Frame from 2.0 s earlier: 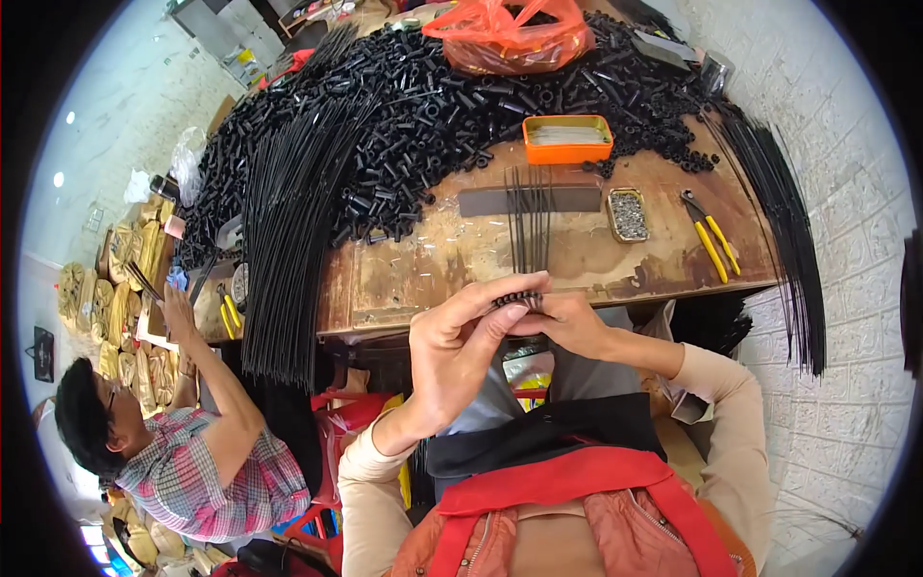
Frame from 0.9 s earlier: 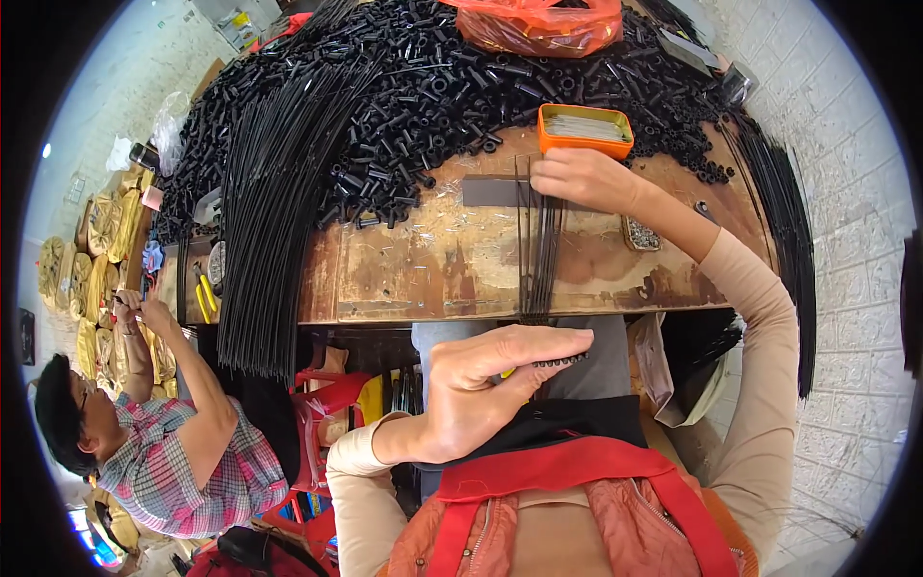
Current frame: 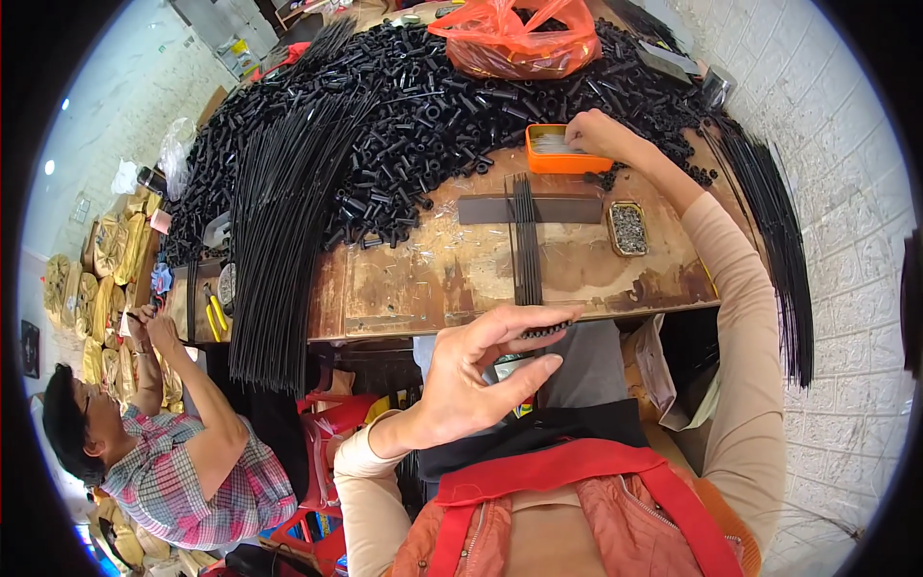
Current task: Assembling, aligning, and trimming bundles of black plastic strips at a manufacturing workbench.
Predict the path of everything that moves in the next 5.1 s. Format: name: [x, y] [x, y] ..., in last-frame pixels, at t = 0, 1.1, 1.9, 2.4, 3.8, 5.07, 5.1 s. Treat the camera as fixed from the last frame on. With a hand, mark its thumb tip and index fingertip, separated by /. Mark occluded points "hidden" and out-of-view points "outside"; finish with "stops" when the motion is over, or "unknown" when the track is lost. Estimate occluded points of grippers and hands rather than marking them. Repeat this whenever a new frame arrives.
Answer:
bundle of black umbrella ribs: [529, 281] [541, 279] [535, 277] [533, 322] [524, 304] [532, 276] [531, 277]
thin silver wire: hidden [529, 196] [546, 196] [550, 270] [522, 254] [539, 357] [539, 358]
left hand: [549, 368]/[565, 310] [543, 347]/[560, 307] [549, 342]/[564, 292] [539, 300]/[543, 266] [534, 326]/[527, 270] [516, 308]/[558, 267] [518, 309]/[558, 267]
right hand: [573, 145]/[570, 142] [546, 212]/[550, 212] [556, 218]/[562, 221] [608, 292]/[572, 273] [622, 256]/[595, 217] [579, 137]/[580, 136] [579, 134]/[581, 133]

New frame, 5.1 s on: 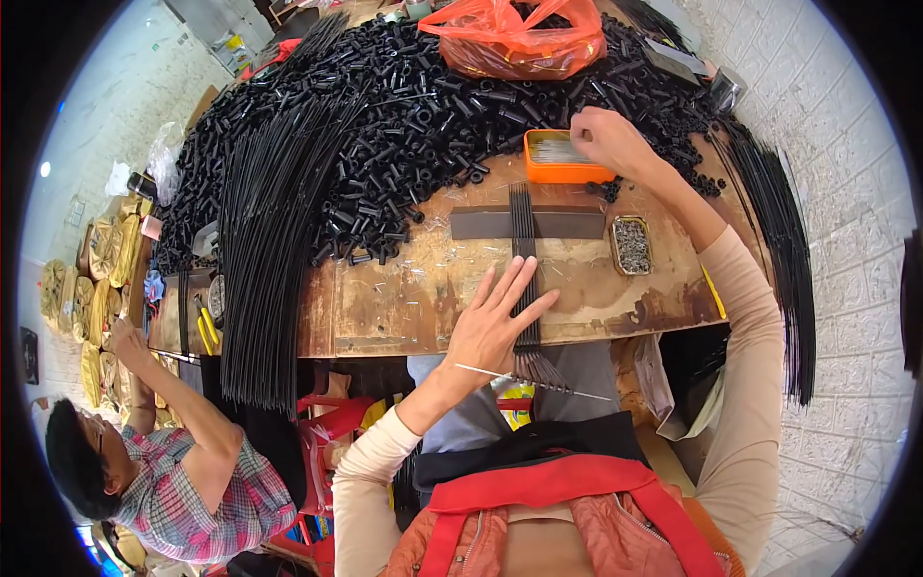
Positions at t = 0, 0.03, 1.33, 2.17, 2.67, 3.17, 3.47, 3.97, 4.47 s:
bundle of black umbrella ribs: [526, 296] [526, 297] [526, 345] [525, 336] [525, 331] [521, 362] stops
thin silver wire: [534, 381] [533, 382] [512, 484] [514, 458] [515, 443] [502, 507] [500, 519] stops
right hand: [580, 144]/[580, 143] [580, 141]/[581, 140] [567, 218]/[543, 201] [559, 199]/[558, 194] [573, 150]/[569, 148] [562, 205]/[544, 196] [574, 213]/[551, 201] [569, 213]/[550, 203] [564, 215]/[541, 203]

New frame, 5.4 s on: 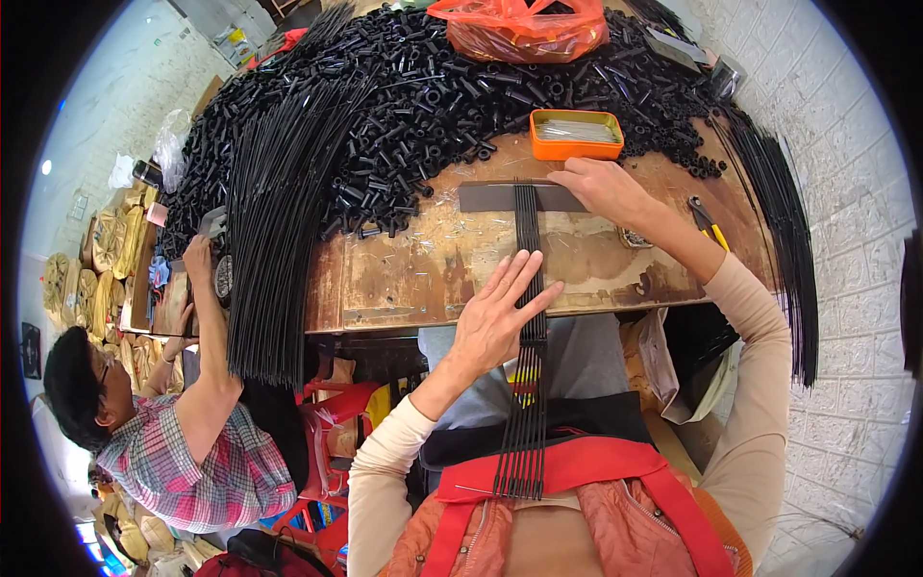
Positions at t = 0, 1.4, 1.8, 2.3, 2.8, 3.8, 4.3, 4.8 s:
bundle of black umbrella ribs: [531, 335] [550, 227] [620, 256] [654, 337] [629, 97] [578, 404] [545, 371] [544, 328]
thin silver wire: [524, 185] hidden hidden [615, 492] hidden hidden hidden hidden
left hand: [514, 317]/[562, 283] [529, 198]/[545, 196] [616, 387]/[613, 393] [630, 422]/[622, 423] [559, 309]/[552, 321] [574, 394]/[576, 337] [545, 409]/[548, 390] [515, 389]/[523, 369]
right hand: [572, 188]/[560, 180] [550, 297]/[535, 293] [628, 190]/[583, 194] [708, 299]/[628, 272] [635, 472]/[597, 521] [628, 348]/[598, 349] [544, 358]/[534, 367] [546, 331]/[529, 321]

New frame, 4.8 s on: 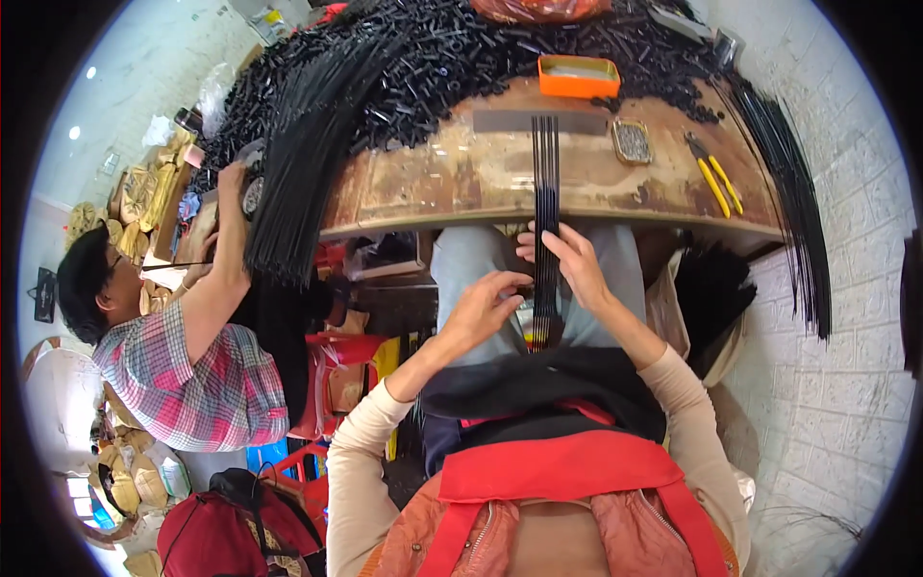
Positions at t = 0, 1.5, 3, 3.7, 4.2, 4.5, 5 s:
bundle of black umbrella ribs: [547, 238] [546, 231] [545, 224] [538, 223] [538, 254] [551, 348] [542, 365]
long black plastic runner sleeve: hidden hidden [437, 170] [512, 113] [568, 131] [634, 269] [424, 214]
short black plastic notch cap: hidden hidden [467, 153] [541, 155] [612, 163] [696, 284] [462, 187]
left hand: [518, 302]/[526, 283] [497, 78]/[480, 71] [478, 161]/[480, 159] [543, 111]/[554, 116] [612, 160]/[622, 163] [675, 302]/[696, 270] [468, 199]/[473, 187]
right hand: [549, 238]/[533, 233] [541, 248]/[529, 242] [543, 226]/[530, 221] [534, 239]/[521, 235] [558, 238]/[519, 251] [516, 299]/[516, 299] [531, 302]/[520, 304]

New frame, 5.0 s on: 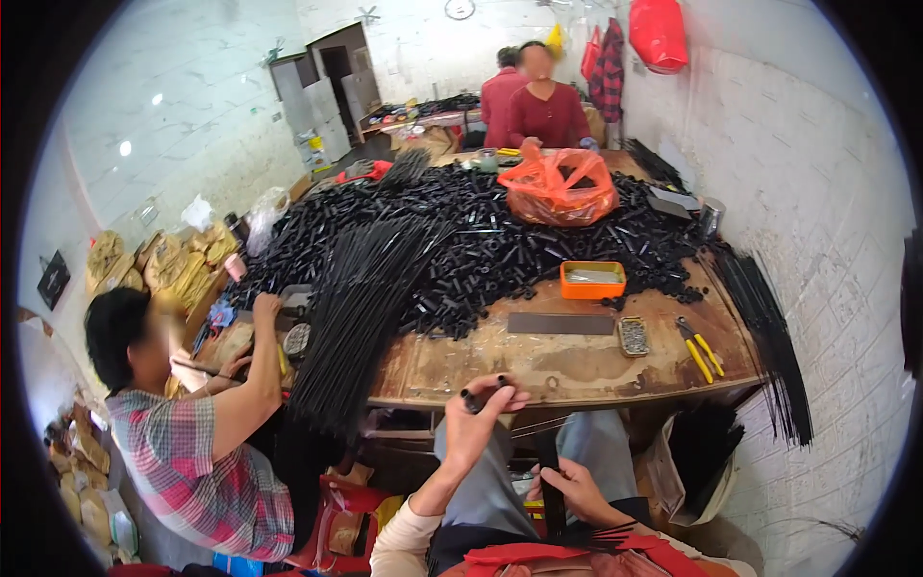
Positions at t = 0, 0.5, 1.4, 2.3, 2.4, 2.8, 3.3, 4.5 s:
bundle of black umbrella ribs: [557, 519] [562, 516] [559, 536] stops
thin silver wire: [534, 430] [553, 425] [539, 442] [542, 444] [543, 442] [540, 448] [543, 451] [545, 442]
thin silver wire: [534, 424] [553, 419] [541, 435] [544, 436] [545, 435] [543, 439] [546, 443] [546, 434]
long black plastic runner sleeve: [472, 401] [486, 417] [480, 433] [485, 442] [486, 442] [484, 445] [485, 450] [483, 442]
short black plastic notch cap: [503, 382] [509, 402] [505, 421] [512, 429] stops
left hand: [508, 392]/[511, 382] [513, 409]/[518, 402] [499, 418]/[512, 415] [509, 429]/[520, 423] [511, 431]/[521, 426] [513, 435]/[523, 431] [515, 440]/[526, 437] [512, 434]/[519, 426]
right hand: [548, 471]/[538, 472] [555, 470]/[543, 470] [541, 485]/[531, 484] [541, 486]/[532, 483] [541, 485]/[533, 482] [542, 483]/[537, 482] [541, 488]/[536, 484] [541, 478]/[540, 476]

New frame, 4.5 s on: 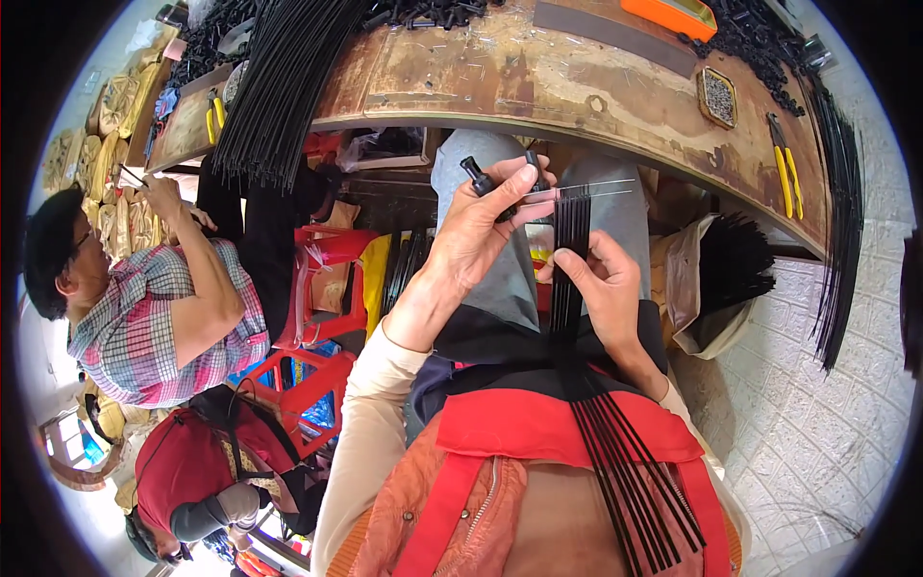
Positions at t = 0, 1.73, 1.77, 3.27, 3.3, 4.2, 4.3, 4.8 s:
long black plastic runner sleeve: [479, 179] [470, 205] [468, 203] [476, 196] [477, 194] [479, 161] [535, 124] [560, 127]
short black plastic notch cap: [535, 169] [536, 180] [534, 180] [537, 183] [538, 183] [558, 175] [558, 186] [567, 187]
left hand: [527, 172]/[539, 162] [530, 205]/[532, 178] [529, 206]/[529, 178] [528, 209]/[541, 182] [531, 209]/[542, 182] [543, 150]/[557, 115] [595, 145]/[606, 103] [580, 167]/[578, 129]
right hand: [561, 252]/[559, 248] [550, 251]/[552, 246] [547, 253]/[550, 248] [558, 241]/[542, 238] [559, 243]/[543, 239] [571, 243]/[553, 213] [570, 247]/[552, 219] [578, 245]/[560, 214]

